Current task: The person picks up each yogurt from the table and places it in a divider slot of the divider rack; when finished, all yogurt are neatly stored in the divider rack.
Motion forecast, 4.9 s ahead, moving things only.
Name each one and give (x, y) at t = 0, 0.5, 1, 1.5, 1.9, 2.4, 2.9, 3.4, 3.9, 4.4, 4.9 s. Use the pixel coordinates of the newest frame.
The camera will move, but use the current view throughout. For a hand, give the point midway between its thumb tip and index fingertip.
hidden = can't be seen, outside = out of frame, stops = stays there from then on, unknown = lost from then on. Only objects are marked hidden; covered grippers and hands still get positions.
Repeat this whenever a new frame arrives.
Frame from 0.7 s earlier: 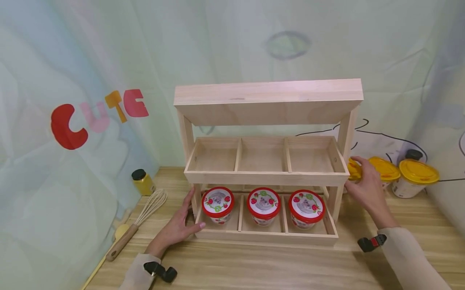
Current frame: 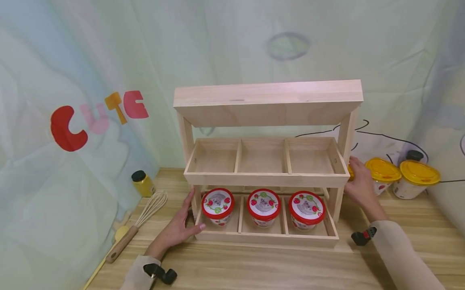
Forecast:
yellow-lidded yogurt cup: (351, 174) (350, 174) (353, 170) (359, 166) (366, 164) (373, 159) (378, 154) (376, 150) (360, 146) (322, 146) (301, 146)
right hand: (328, 168) (328, 169) (333, 166) (340, 161) (349, 157) (354, 153) (358, 148) (355, 145) (340, 142) (303, 142) (282, 144)

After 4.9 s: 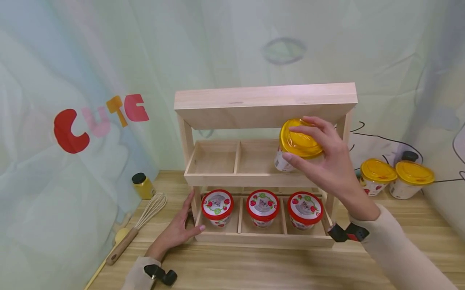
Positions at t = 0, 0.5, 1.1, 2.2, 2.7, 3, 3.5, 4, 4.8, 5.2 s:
yellow-lidded yogurt cup: (298, 146) (280, 144) (258, 144) (215, 147) (211, 151) stops
right hand: (280, 145) (263, 143) (239, 144) (195, 149) (192, 149) (213, 145) (253, 148) (286, 148) (328, 146) (345, 144)

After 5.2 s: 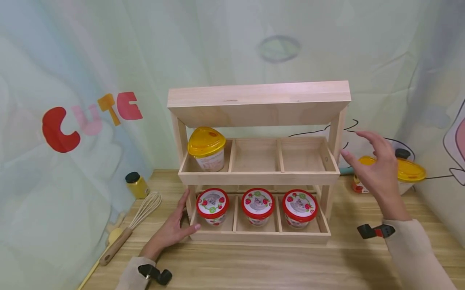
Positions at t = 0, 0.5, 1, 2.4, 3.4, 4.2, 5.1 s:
yellow-lidded yogurt cup: (364, 173) (364, 173) (364, 173) (365, 170) (370, 143) (329, 144) (271, 145)
right hand: (339, 142) (344, 151) (344, 155) (348, 162) (356, 137) (317, 139) (257, 142)

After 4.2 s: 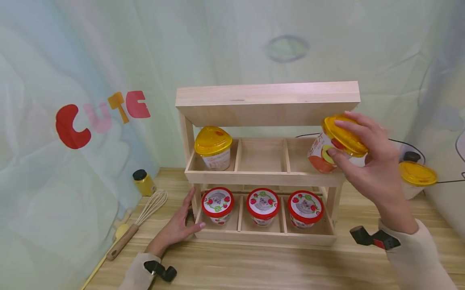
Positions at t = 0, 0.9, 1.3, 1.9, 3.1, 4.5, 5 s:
yellow-lidded yogurt cup: (337, 144) (278, 145) (270, 148) (261, 150) stops
right hand: (324, 140) (263, 142) (252, 148) (242, 153) (295, 151) (376, 156) (390, 161)

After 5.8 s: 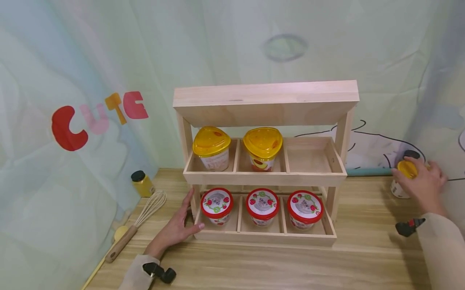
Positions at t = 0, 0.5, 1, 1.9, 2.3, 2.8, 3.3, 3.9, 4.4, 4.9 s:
yellow-lidded yogurt cup: (408, 177) (409, 178) (409, 177) (400, 159) (399, 151) (389, 146) (375, 144) (339, 146) (318, 150) (313, 148)
right hand: (391, 162) (392, 166) (393, 166) (383, 148) (379, 141) (370, 138) (356, 135) (322, 137) (298, 142) (293, 140)

